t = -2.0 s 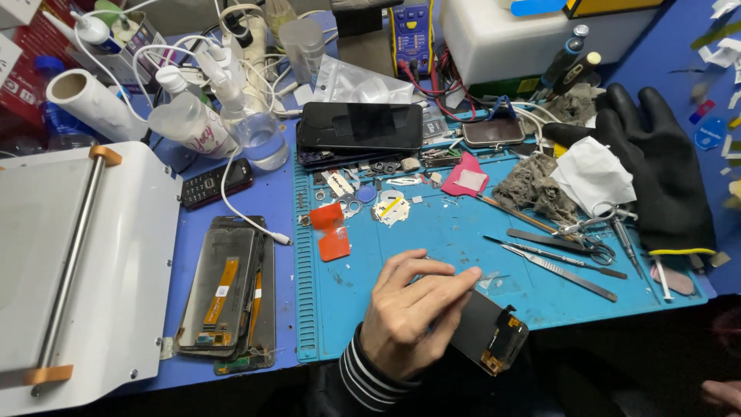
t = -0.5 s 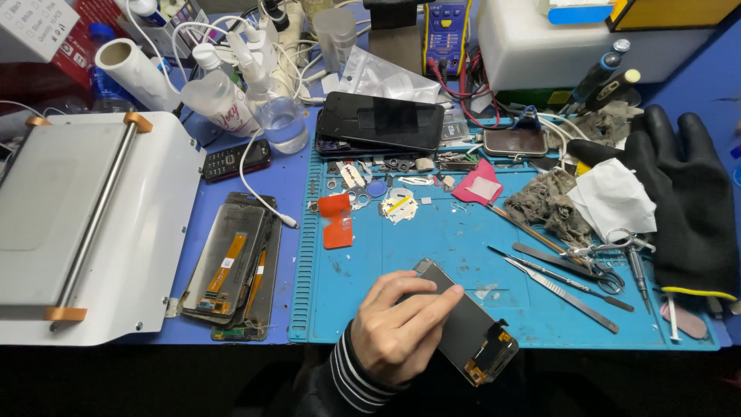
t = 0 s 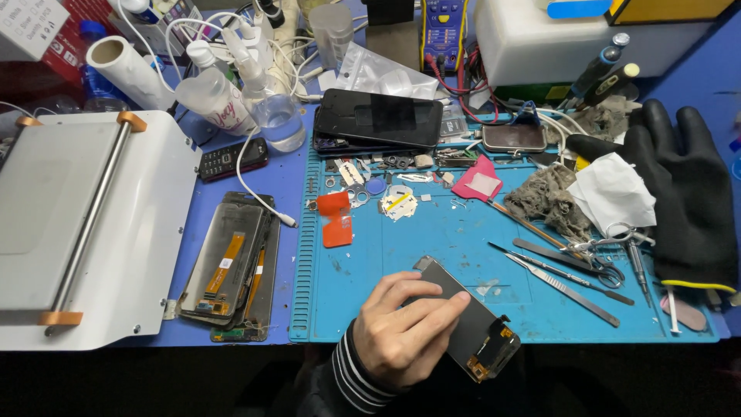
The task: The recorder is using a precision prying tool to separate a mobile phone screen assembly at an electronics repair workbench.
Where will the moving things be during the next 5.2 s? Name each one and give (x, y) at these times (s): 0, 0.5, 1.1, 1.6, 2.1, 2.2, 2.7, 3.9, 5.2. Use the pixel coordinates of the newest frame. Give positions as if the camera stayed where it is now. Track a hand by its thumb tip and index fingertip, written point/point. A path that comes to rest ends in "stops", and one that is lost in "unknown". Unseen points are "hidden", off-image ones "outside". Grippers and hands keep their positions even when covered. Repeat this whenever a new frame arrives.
black phone screen assembly with small orange connector: (467, 320) (478, 281) (466, 292) (464, 299) (459, 307) (460, 304) (461, 297) (456, 305) (489, 273)
left hand: (450, 314)/(463, 293) (448, 318)/(450, 297) (484, 316)/(490, 305) (480, 323)/(484, 318) (495, 329)/(478, 338) (495, 328)/(481, 337) (473, 332)/(488, 326) (475, 332)/(470, 341) (432, 287)/(390, 232)

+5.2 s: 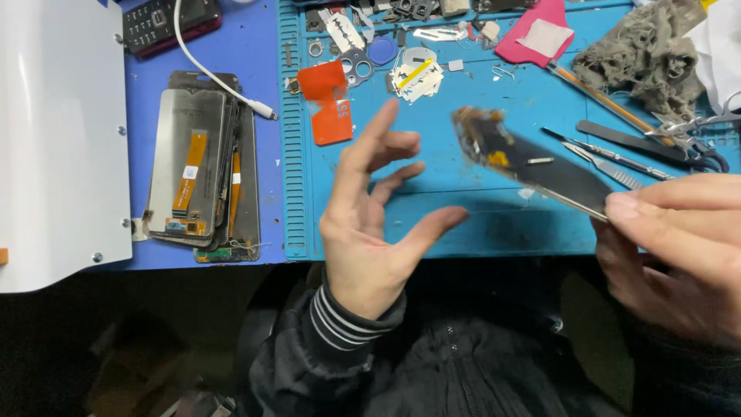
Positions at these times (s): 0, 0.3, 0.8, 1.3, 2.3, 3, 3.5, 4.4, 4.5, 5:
black phone screen assembly with small orange connector: (544, 171) (503, 183) (494, 194) (500, 201) (482, 201) (483, 203) (479, 197) (472, 184) (477, 181) (481, 182)
thin double-ended metal prying tool: (623, 160) (623, 160) (623, 160) (623, 160) (623, 160) (623, 160) (623, 160) (623, 160) (636, 147) (689, 140)
left hand: (459, 207)/(392, 118) (373, 179)/(354, 138) (501, 238)/(476, 148) (499, 233)/(490, 150) (543, 252)/(541, 199) (545, 283)/(536, 211) (541, 275)/(529, 206) (515, 197)/(528, 167) (506, 176)/(521, 145) (544, 221)/(516, 153)
right hand: (593, 223)/(609, 209) (559, 233)/(543, 218) (558, 260)/(551, 231) (667, 180)/(682, 150) (641, 263)/(608, 247) unknown

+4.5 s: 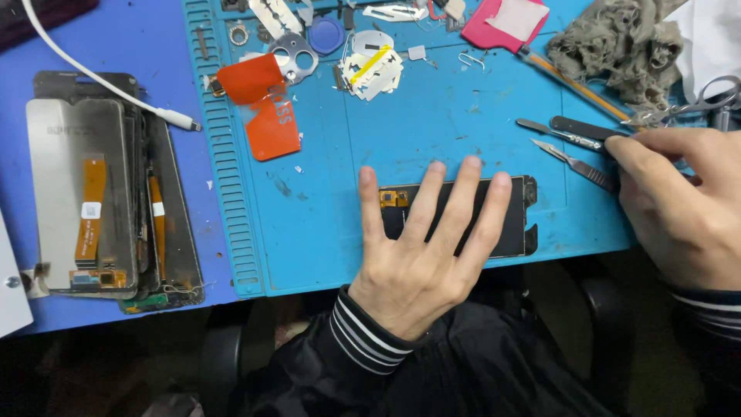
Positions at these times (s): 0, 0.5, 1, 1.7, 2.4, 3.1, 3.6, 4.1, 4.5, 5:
black phone screen assembly with small orange connector: (455, 219) (457, 212) (463, 207) (461, 210) (460, 211) (463, 209) (455, 202) (454, 217) stops
thin double-ended metal prying tool: (610, 148) (652, 126) (677, 202) (660, 221) (642, 224) (632, 219) (649, 214) (644, 222) (641, 221) (643, 229)
left hand: (488, 212)/(503, 176) (528, 250)/(497, 182) (531, 223)/(528, 198) (531, 205)/(517, 219) (536, 211)/(519, 212) (538, 207)/(522, 210) (564, 248)/(523, 164) (541, 256)/(518, 136) (541, 259)/(536, 137) (537, 259)/(534, 140)
right hand: (637, 155)/(613, 140) (671, 168)/(656, 119) (663, 252)/(613, 189) (596, 185)/(610, 203) (578, 184)/(585, 209) (570, 175)/(588, 206) (584, 177)/(591, 190) (574, 190)/(597, 208) (571, 183)/(596, 210) (575, 194)/(617, 210)

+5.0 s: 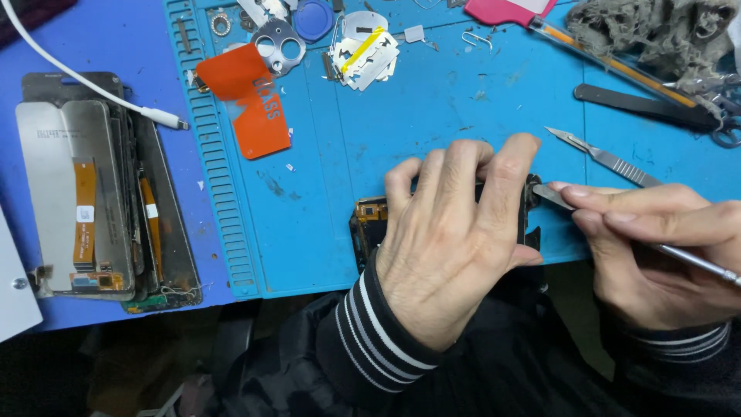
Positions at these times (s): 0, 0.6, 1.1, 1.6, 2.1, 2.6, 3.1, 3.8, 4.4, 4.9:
thin double-ended metal prying tool: (654, 243) (656, 244) (659, 240) (649, 253) (645, 258) (646, 257) (656, 235) (642, 218) (640, 177) (634, 179)
left hand: (537, 271)/(530, 148) (542, 273)/(533, 149) (530, 235)/(504, 178) (525, 239)/(495, 185) (520, 239)/(492, 185) (518, 239)/(494, 185) (535, 259)/(512, 227) (521, 235)/(510, 234) (509, 239)/(490, 264) (486, 243)/(487, 258)
right hand: (579, 201)/(626, 220) (584, 194)/(603, 221) (589, 195)/(604, 217) (575, 205)/(573, 229) (561, 230)/(563, 245) (563, 235)/(594, 232) (584, 196)/(608, 217) (564, 181)/(590, 196) (573, 153)/(587, 174) (577, 161)/(591, 177)

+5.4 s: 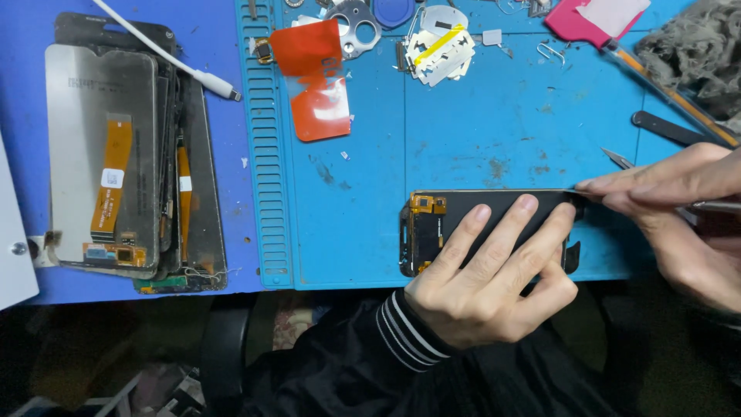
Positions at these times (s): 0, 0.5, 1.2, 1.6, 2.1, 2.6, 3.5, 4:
thin double-ended metal prying tool: (690, 204) (690, 205) (666, 206) (666, 192) (585, 203) (607, 185) (615, 186) (593, 191)
left hand: (553, 251)/(544, 271) (563, 243)/(549, 264) (569, 256)/(553, 262) (570, 251)/(548, 269) (537, 261)/(542, 269) (546, 263)/(546, 270) (553, 264)/(554, 265) (552, 262)/(556, 267)
right hand: (608, 182)/(596, 193) (610, 190)/(620, 198) (584, 207)/(605, 208) (586, 184)/(579, 199) (520, 203)/(518, 193) (526, 192)/(559, 189) (525, 191)/(542, 188) (497, 195)/(518, 202)

